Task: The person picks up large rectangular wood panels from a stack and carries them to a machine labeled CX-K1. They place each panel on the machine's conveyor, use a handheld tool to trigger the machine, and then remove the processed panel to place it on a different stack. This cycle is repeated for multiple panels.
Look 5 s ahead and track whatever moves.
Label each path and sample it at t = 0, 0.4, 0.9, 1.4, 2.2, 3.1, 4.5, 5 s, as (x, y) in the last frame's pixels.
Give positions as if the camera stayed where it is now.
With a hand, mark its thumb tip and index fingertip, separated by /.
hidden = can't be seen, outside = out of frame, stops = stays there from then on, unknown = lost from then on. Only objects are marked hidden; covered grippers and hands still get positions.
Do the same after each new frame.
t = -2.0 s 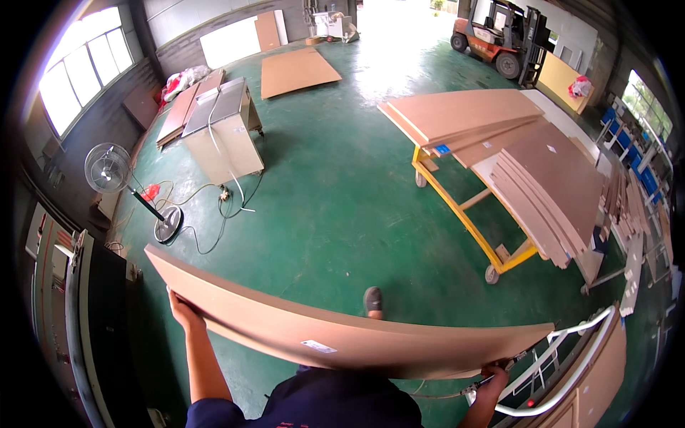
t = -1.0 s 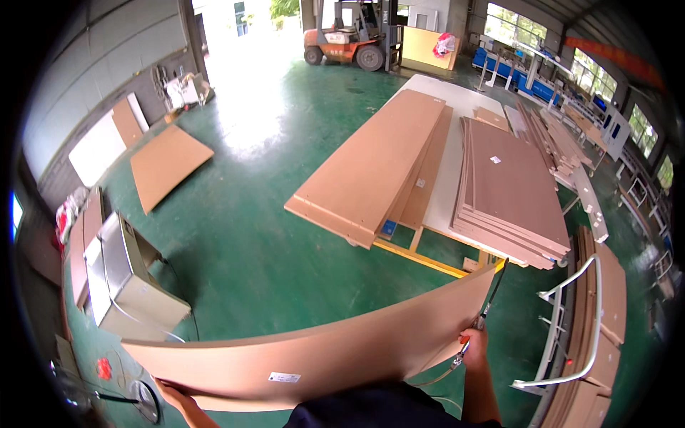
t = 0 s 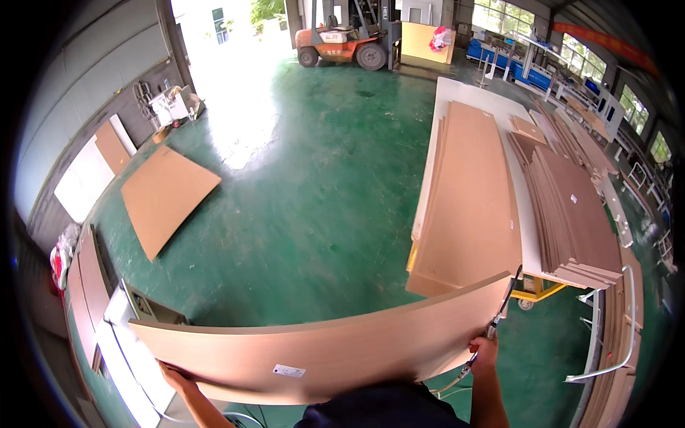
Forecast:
long wood panel with white label: (321, 356) (231, 244) (274, 148) (336, 108) (389, 70) (447, 82) (452, 86) (455, 90)
air blow gun with hose: (491, 328) (383, 260) (361, 199) (387, 169) (424, 114) (446, 115) (368, 115) (323, 98)
left hand: (158, 359)/(161, 349) (109, 302)/(111, 295) (185, 159)/(190, 165) (283, 86)/(286, 93) (342, 61)/(342, 67) (443, 73)/(440, 75) (439, 105)/(441, 105) (399, 143)/(400, 148)
right hand: (474, 341)/(482, 326) (363, 258)/(369, 250) (342, 192)/(353, 188) (373, 157)/(383, 157) (416, 108)/(423, 110) (440, 110)/(443, 115) (377, 113)/(375, 118) (343, 96)/(339, 103)

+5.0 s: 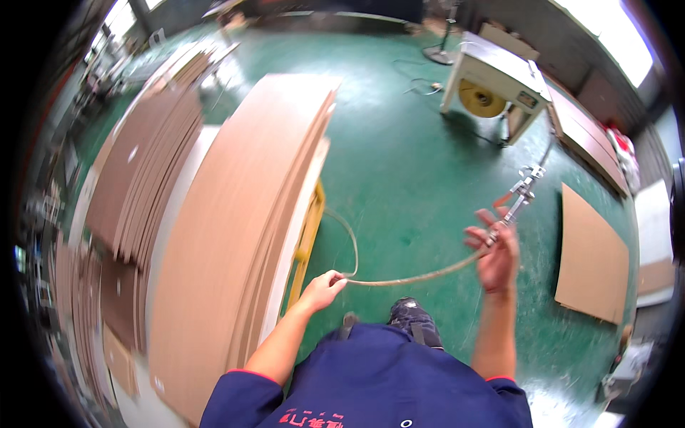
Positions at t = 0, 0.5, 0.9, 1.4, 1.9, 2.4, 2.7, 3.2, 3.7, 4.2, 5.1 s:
air blow gun with hose: (524, 187) (415, 194) (399, 122) (357, 81) (319, 68) (304, 37) (296, 45) (268, 63) stops
left hand: (344, 281)/(342, 280) (343, 214)/(340, 221) (372, 74)/(373, 80) (313, 59)/(311, 65) (303, 79)/(306, 83) (231, 51)/(232, 55) (220, 53)/(221, 55) (203, 67)/(204, 70) (166, 84)/(162, 90) (164, 86)/(163, 91) (149, 75)/(148, 82)
right hand: (498, 228)/(495, 214) (428, 134)/(430, 134) (396, 86)/(398, 87) (347, 46)/(347, 49) (310, 16)/(311, 19) (298, 15)/(298, 17) (274, 24)/(275, 25) (244, 30)/(246, 31) (208, 44)/(210, 45) (205, 47)/(208, 47) (189, 39)/(192, 39)

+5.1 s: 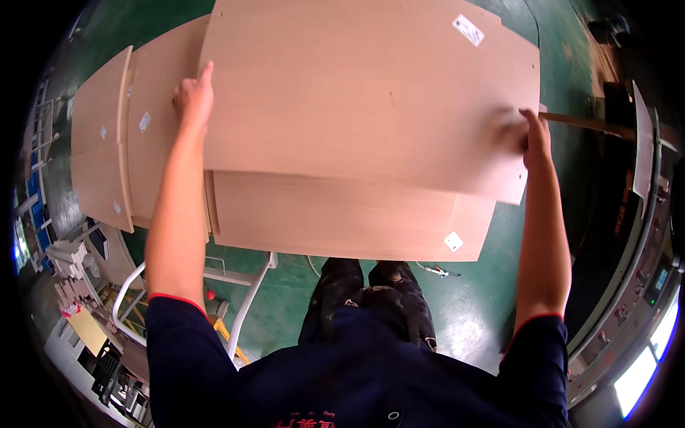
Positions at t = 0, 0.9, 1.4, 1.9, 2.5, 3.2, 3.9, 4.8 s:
wide drilled wood panel with corner label: (364, 91) (360, 86) (360, 86) (360, 86) (371, 90) (368, 176) (357, 173) (350, 218)
wide drilled wood panel: (492, 15) (492, 15) (492, 15) (492, 15) outside (375, 70) (361, 74) (299, 124)
left hand: (210, 65)/(198, 84) (232, 178)/(213, 180) (241, 187)/(219, 194) (222, 169)/(204, 172) (232, 104)/(208, 112) (237, 189)/(225, 196) (234, 168)/(227, 178) (234, 275)/(244, 274)
right hand: (522, 109)/(526, 115) (441, 213)/(453, 200) (446, 219)/(454, 206) (466, 215)/(466, 206) (484, 131)/(495, 130) (484, 200)/(491, 196) (482, 193)/(475, 204) (502, 183)/(501, 188)

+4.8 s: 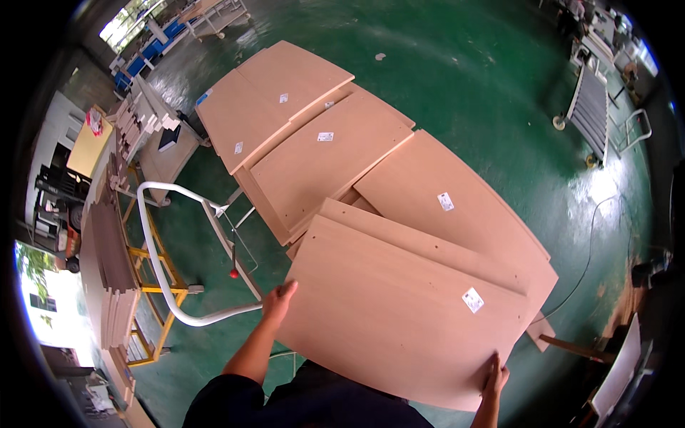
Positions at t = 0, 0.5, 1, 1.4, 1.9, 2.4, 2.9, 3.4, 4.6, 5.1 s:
wide drilled wood panel with corner label: (396, 319) (356, 218) (333, 186) (329, 183) (312, 164) stops
wide drilled wood panel: (423, 244) (333, 140) (304, 123) (316, 117) hidden hidden hidden hidden hidden hidden
narrow wood panel with white label: (460, 214) (460, 214) (460, 214) (460, 214) (450, 249) (449, 289) (447, 307) (476, 302) (431, 322) (436, 313)
left hand: (293, 284)/(290, 290) (254, 232)/(261, 246) (249, 227)/(257, 236) (265, 229)/(249, 225) (342, 287)/(341, 275) (386, 327)/(379, 319) (408, 304)/(405, 304) (499, 309)/(482, 312) (392, 309)/(402, 309) (373, 309)/(392, 307)
right hand: (498, 355)/(494, 361) (454, 172)/(464, 188) (400, 121)/(410, 126) (482, 240)/(496, 237) (506, 330)/(516, 339) (477, 385)/(481, 383) (484, 417)/(472, 417) outside outside outside

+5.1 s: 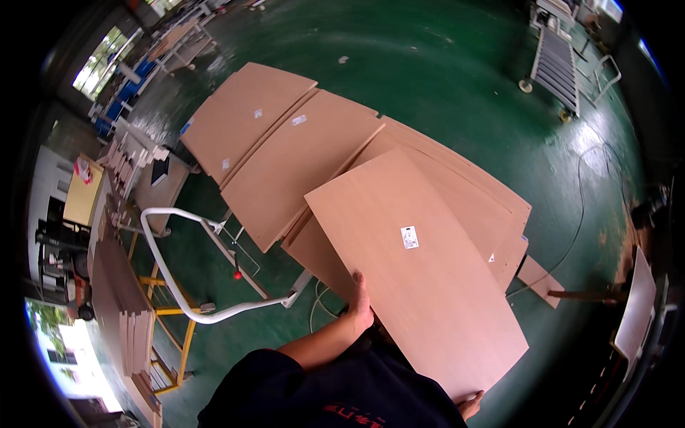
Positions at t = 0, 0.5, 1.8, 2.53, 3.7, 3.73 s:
narrow wood panel with white label: (423, 273) (369, 225) (283, 167) (214, 139) (229, 127) (229, 127)
left hand: (357, 271)/(378, 271) (301, 237)/(317, 234) (304, 228)/(318, 233) (231, 267)/(239, 270) (284, 272)/(286, 279) (288, 272)/(290, 280)
right hand: (482, 391)/(468, 394) (478, 304)/(468, 304) (350, 228)/(352, 216) (244, 175)/(246, 174) (424, 311)/(435, 314) (426, 319)/(438, 324)

